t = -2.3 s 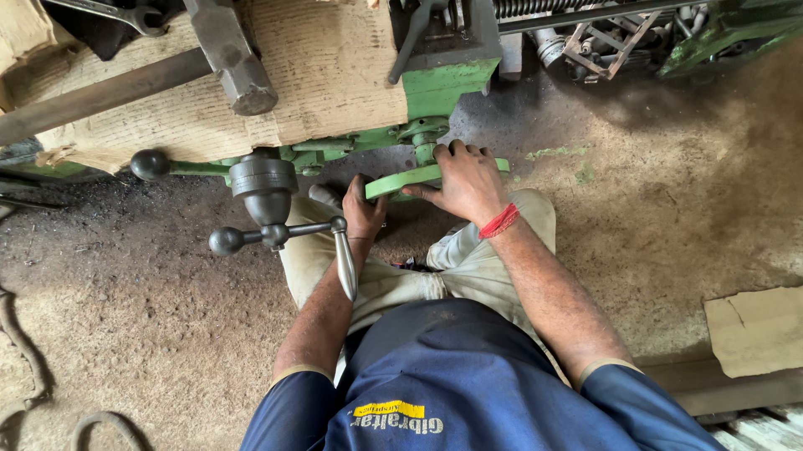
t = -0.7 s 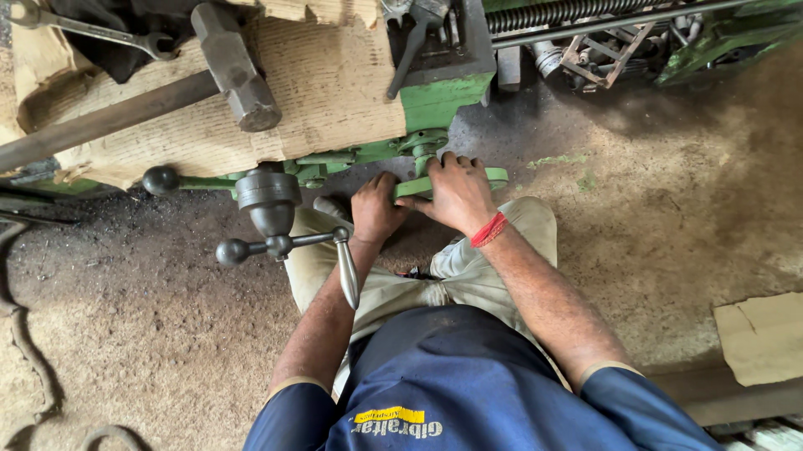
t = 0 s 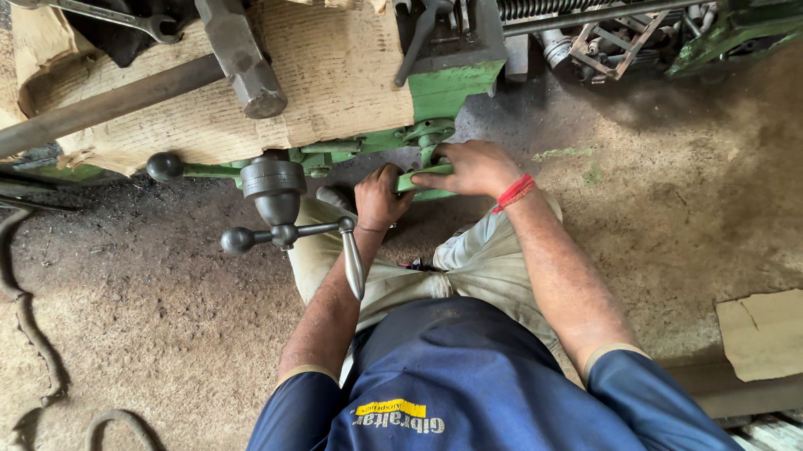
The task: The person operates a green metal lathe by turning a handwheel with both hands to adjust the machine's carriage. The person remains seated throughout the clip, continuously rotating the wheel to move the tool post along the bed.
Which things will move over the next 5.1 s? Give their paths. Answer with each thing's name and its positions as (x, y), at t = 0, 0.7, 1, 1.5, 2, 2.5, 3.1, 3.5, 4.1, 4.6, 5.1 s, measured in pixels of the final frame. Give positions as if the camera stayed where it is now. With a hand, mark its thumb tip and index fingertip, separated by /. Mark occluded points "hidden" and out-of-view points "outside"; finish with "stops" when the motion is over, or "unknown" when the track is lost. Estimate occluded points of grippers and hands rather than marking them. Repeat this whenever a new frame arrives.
right hand: (415, 186)/(436, 165) (408, 192)/(444, 170) (406, 193)/(444, 169) (404, 192)/(442, 171) (402, 192)/(442, 171) (401, 191)/(441, 170) (399, 191)/(438, 169) (399, 191)/(438, 170) (397, 191)/(435, 173) (394, 189)/(433, 171) (423, 187)/(429, 159)

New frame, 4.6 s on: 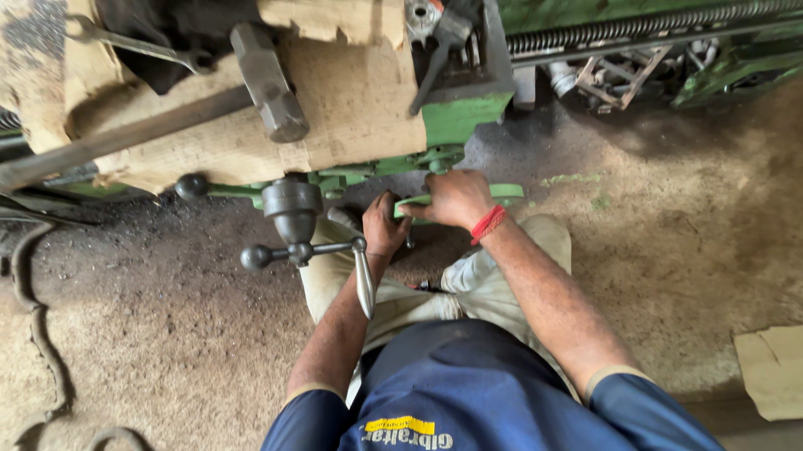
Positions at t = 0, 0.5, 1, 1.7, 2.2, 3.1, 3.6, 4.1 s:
left hand: (408, 211)/(396, 203) (404, 212)/(392, 202) (405, 210)/(393, 201) (422, 222)/(411, 187) (439, 210)/(417, 185) (435, 210)/(411, 194) stops
right hand: (402, 211)/(440, 195) (430, 209)/(436, 183) (424, 209)/(439, 182) (419, 211)/(430, 180) (416, 197)/(427, 170) (433, 206)/(457, 195) stops

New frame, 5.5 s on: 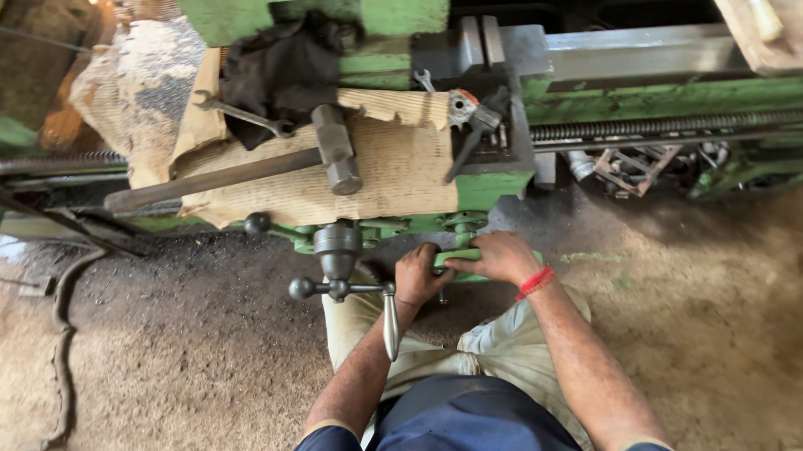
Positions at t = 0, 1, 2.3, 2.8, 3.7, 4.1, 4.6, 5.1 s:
left hand: (453, 266)/(437, 252) (448, 268)/(433, 253) (442, 266)/(426, 253) (441, 266)/(426, 252) (435, 269)/(419, 255) (433, 271)/(417, 255) (438, 268)/(421, 251) (438, 271)/(424, 256)
right hand: (448, 268)/(472, 253) (445, 271)/(476, 261) (436, 267)/(464, 255) (435, 267)/(462, 253) (428, 270)/(458, 255) (426, 269)/(451, 253) (430, 268)/(462, 256) (429, 271)/(462, 261)

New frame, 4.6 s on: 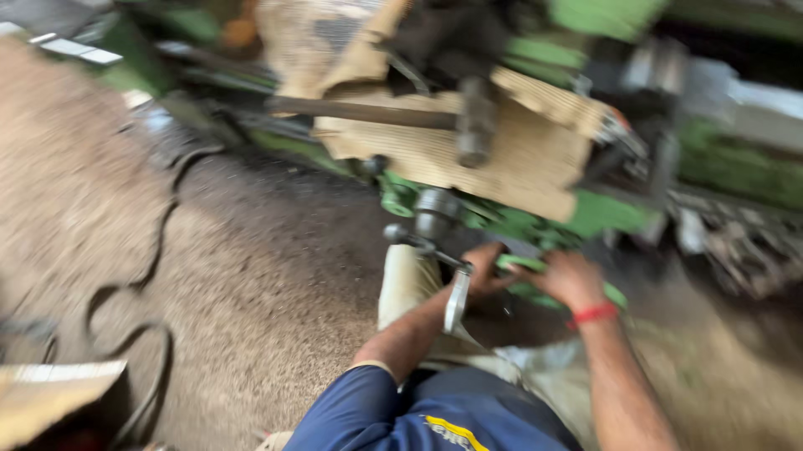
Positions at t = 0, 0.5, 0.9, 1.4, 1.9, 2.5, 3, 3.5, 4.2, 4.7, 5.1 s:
left hand: (517, 274)/(505, 251) (515, 277)/(505, 257) (509, 271)/(499, 253) (512, 271)/(497, 253) (515, 271)/(504, 249) (526, 269)/(521, 253) (509, 268)/(503, 248) (509, 267)/(500, 251) stops
right hand: (512, 270)/(546, 271) (510, 272)/(546, 275) (506, 269)/(540, 264) (531, 273)/(555, 263) (531, 271)/(565, 269) (526, 277)/(566, 280) (516, 271)/(553, 270) (514, 271)/(551, 272) stops

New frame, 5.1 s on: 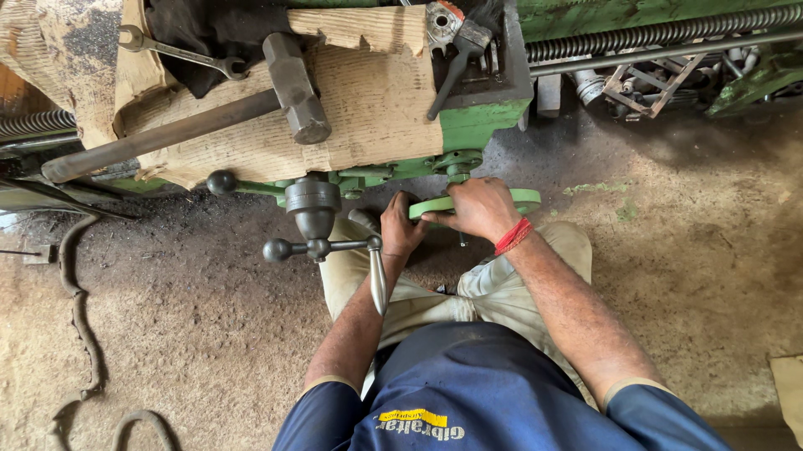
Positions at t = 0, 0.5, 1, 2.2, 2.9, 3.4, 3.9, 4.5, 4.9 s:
right hand: (426, 222)/(461, 204) (419, 219)/(459, 204) (418, 219)/(456, 205) (420, 221)/(452, 203) (418, 224)/(450, 206) (417, 225)/(448, 207) stops

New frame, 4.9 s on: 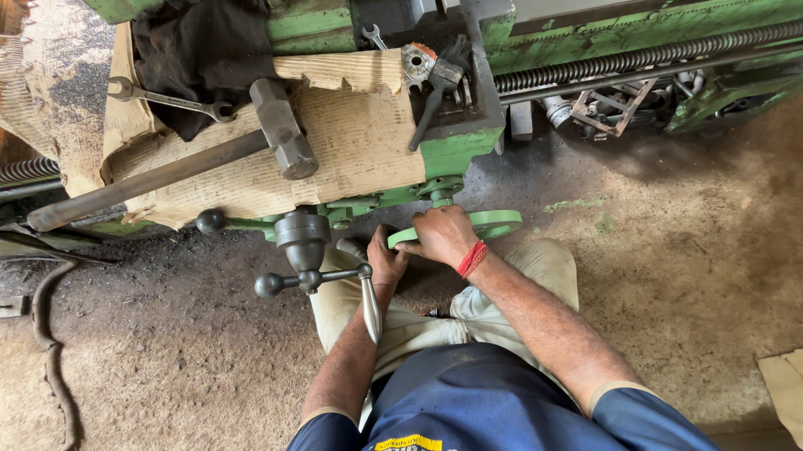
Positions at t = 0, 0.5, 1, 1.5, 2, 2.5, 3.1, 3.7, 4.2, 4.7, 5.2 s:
right hand: (400, 250)/(428, 233) (399, 250)/(426, 233) (397, 250)/(424, 233) (397, 250)/(422, 232) (396, 251)/(421, 232) (395, 251)/(414, 224) (415, 247)/(436, 220) (424, 245)/(452, 227) stops

